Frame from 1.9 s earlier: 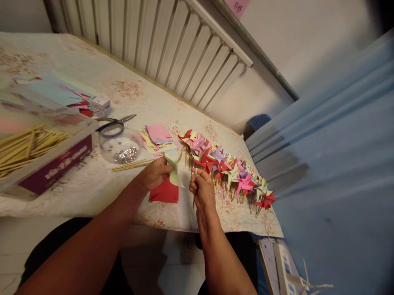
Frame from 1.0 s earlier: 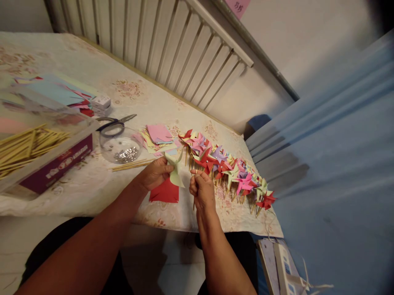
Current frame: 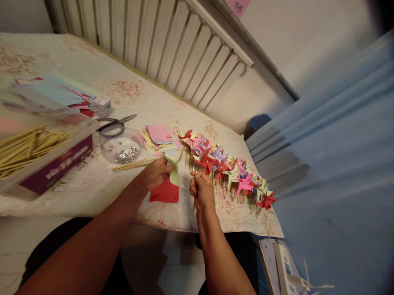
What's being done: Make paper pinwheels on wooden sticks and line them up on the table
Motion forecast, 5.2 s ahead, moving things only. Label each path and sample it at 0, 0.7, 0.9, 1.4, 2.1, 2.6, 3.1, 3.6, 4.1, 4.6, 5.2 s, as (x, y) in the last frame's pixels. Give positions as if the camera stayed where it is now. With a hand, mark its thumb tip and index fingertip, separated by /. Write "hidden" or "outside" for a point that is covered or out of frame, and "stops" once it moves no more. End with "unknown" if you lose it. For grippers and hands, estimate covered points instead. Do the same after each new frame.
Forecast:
light green paper pinwheel: (174, 167) (174, 167) (174, 167) (174, 167) (175, 167) (173, 167) (174, 166) (173, 169) (154, 193) (154, 197) (150, 193)
wooden stick: (195, 189) (193, 195) (197, 201) (203, 202) (200, 195) (200, 184) (202, 187) (205, 189) (226, 210) (245, 230) (245, 230)
left hand: (174, 168)/(176, 165) (174, 168)/(175, 164) (174, 169)/(176, 165) (174, 168)/(176, 165) (174, 169)/(176, 165) (175, 168)/(178, 162) (176, 168)/(178, 163) (174, 172)/(174, 168) (159, 194)/(155, 186) (159, 197)/(152, 190) (152, 192)/(148, 185)
right hand: (195, 173)/(193, 174) (197, 181)/(197, 183) (204, 186)/(203, 190) (213, 197)/(214, 193) (200, 196)/(198, 197) (199, 179)/(199, 176) (200, 177)/(201, 181) (203, 178)/(203, 181) (224, 194)/(221, 195) (245, 208)/(239, 210) (246, 211)/(239, 210)

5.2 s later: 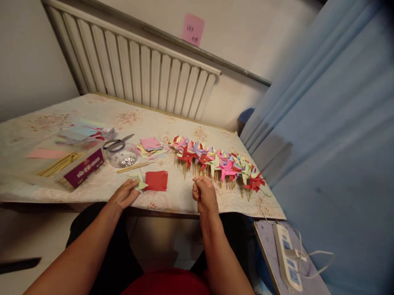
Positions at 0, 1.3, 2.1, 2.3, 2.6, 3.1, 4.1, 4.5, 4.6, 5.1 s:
wooden stick: (199, 193) (200, 200) stops
right hand: (196, 179)/(195, 181) (198, 191)/(199, 195) (197, 192)/(199, 197) (196, 192)/(199, 197) (196, 191)/(199, 198) (195, 191)/(198, 197) stops

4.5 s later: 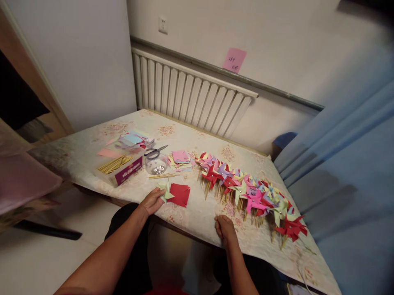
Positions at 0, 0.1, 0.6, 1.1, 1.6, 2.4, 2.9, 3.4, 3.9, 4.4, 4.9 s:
wooden stick: (219, 227) (219, 227) (219, 227) (219, 225) (219, 225) (226, 223) (229, 226) (228, 230) stops
right hand: (217, 216)/(216, 220) (217, 215)/(217, 220) (217, 215)/(217, 220) (218, 216)/(217, 218) (218, 217)/(217, 219) (226, 211)/(223, 212) (228, 210)/(226, 209) (228, 211)/(225, 210) stops

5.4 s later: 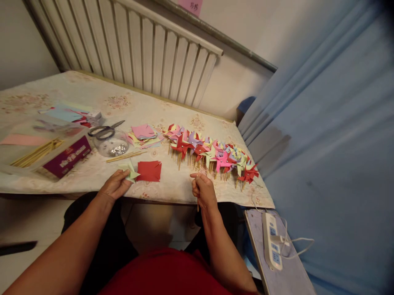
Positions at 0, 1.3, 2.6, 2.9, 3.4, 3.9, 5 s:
wooden stick: (197, 193) (193, 188) (186, 183) (187, 193) (189, 190) (189, 183) (195, 187)
right hand: (195, 177)/(192, 176) (191, 180)/(187, 177) (188, 186)/(186, 185) (185, 188)/(185, 181) (185, 185)/(186, 177) (186, 184)/(188, 175) (192, 178)/(194, 178)

